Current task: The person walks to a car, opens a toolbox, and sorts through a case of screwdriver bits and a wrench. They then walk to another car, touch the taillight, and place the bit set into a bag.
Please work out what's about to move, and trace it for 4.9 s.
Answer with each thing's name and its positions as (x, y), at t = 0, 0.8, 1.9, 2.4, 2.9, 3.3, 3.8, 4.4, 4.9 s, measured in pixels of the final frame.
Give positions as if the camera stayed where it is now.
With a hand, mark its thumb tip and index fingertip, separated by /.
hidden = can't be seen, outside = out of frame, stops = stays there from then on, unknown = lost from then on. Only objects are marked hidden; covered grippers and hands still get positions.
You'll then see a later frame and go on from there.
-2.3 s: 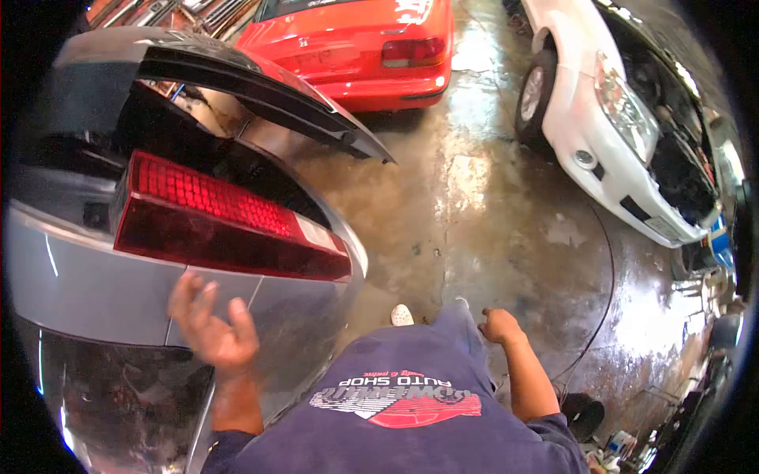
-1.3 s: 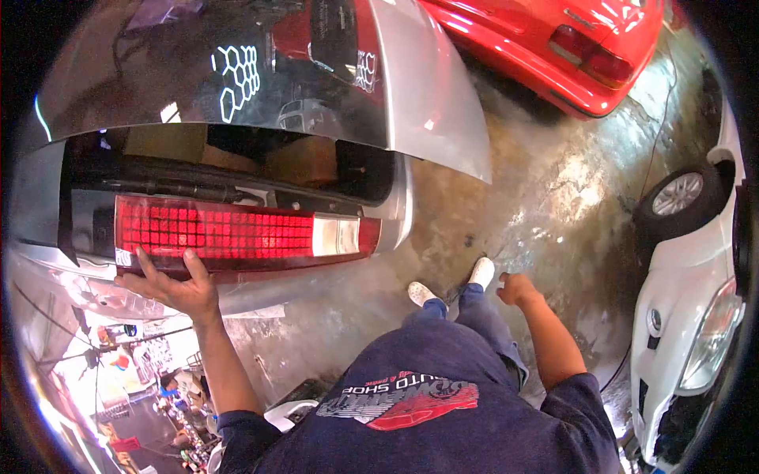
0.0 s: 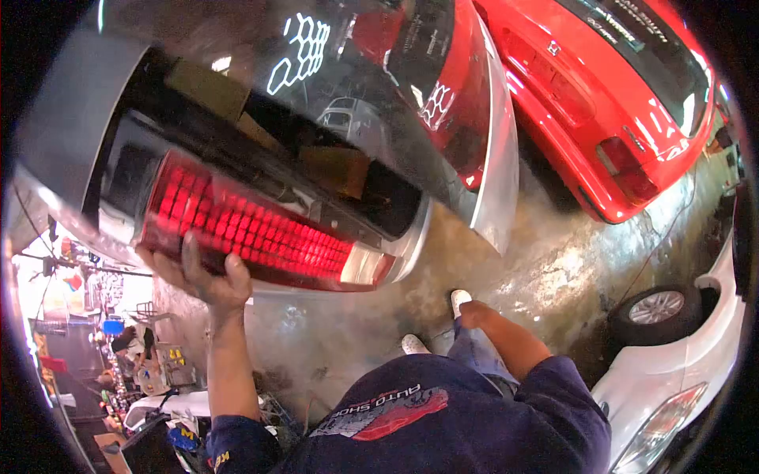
left hand: (232, 249)/(186, 225) (236, 245)/(190, 219) (235, 249)/(192, 225) (233, 252)/(191, 227) (236, 256)/(191, 229) (218, 277)/(188, 270) (213, 292)/(190, 291) (209, 293)/(190, 291) (205, 296)/(187, 294)
right hand: (461, 321)/(464, 315) (455, 294)/(457, 290) (469, 293)/(468, 290) (471, 292)/(472, 290) (443, 293)/(450, 290) (424, 270)/(424, 269) (380, 199)/(378, 191) (355, 152)/(353, 143) (382, 177)/(377, 171)

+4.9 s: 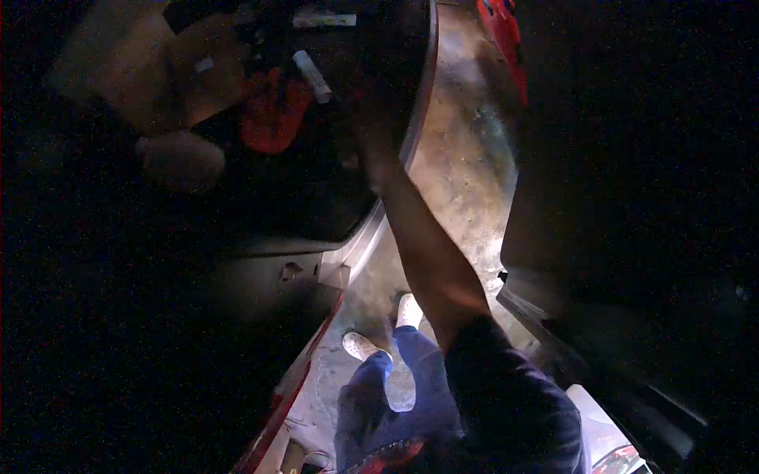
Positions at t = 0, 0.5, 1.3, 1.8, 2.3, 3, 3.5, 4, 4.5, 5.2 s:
black-handled screwdriver: hidden (396, 340) outside outside outside outside (105, 448) outside outside outside
right hand: (345, 131)/(337, 116) (395, 337)/(396, 339) outside/(386, 468) outside outside outside (99, 446)/(99, 442) (101, 454)/(101, 450) (116, 471)/outside (117, 463)/(120, 462)

